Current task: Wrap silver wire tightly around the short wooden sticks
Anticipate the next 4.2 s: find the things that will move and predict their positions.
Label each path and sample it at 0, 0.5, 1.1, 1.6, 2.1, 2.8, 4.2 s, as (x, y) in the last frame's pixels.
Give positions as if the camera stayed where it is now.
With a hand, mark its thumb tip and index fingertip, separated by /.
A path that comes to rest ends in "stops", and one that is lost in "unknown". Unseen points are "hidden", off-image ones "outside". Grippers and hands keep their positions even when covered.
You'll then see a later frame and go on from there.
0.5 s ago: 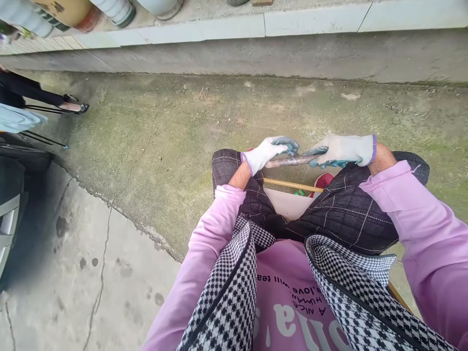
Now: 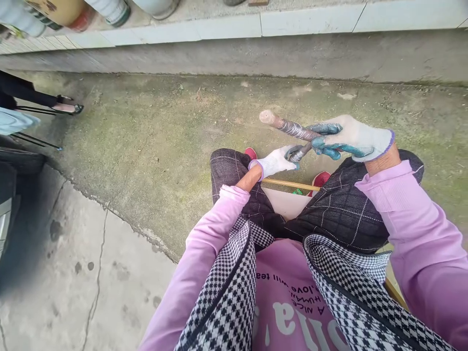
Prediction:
thick wooden stick wound with silver wire: (298, 131) (331, 91) (418, 38) (410, 41) (430, 40) (437, 48) (431, 55)
thin wooden stick wound with silver wire: (300, 153) (290, 139) (268, 137) (245, 134) (259, 133) (254, 137) (252, 139)
left hand: (294, 168)/(300, 153) (298, 151)/(292, 148) (286, 133)/(280, 127) (265, 108)/(269, 118) (268, 117)/(268, 124) (259, 117)/(262, 121) (262, 123)/(256, 126)
right hand: (305, 148)/(300, 139) (323, 121)/(326, 115) (384, 69)/(369, 68) (379, 73)/(371, 68) (396, 61)/(371, 62) (406, 68)/(405, 71) (400, 74)/(402, 77)

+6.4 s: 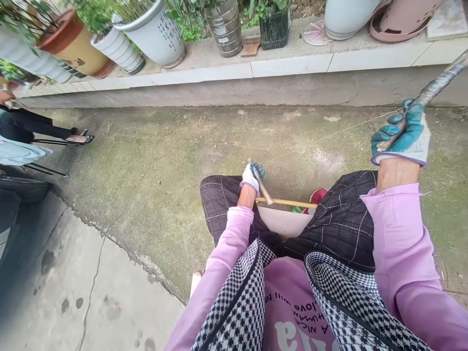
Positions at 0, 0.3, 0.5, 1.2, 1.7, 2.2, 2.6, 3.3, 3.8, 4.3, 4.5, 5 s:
thick wooden stick wound with silver wire: (428, 95) (416, 88) (375, 90) (286, 137) (286, 138) (285, 136) (282, 140) (282, 141) (283, 141) (278, 145) stops
right hand: (412, 107)/(407, 106) (392, 99)/(393, 103) (349, 107)/(357, 107) (288, 154)/(286, 148) (294, 151)/(290, 143) (292, 151)/(287, 142) (289, 154)/(284, 145) (288, 155)/(283, 144) (288, 155)/(283, 145) (285, 158)/(281, 150) stops

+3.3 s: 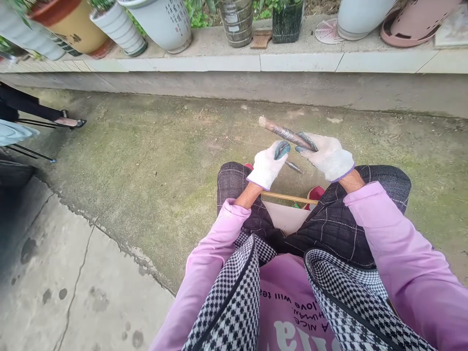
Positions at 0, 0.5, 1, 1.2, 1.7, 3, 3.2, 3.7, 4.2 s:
left hand: (286, 154)/(286, 146) (282, 154)/(283, 146) (282, 147)/(280, 152) (281, 148)/(278, 155) (283, 147)/(280, 153) (289, 162)/(292, 160) (287, 158)/(286, 154) (280, 158)/(283, 150) (282, 160)/(282, 151)

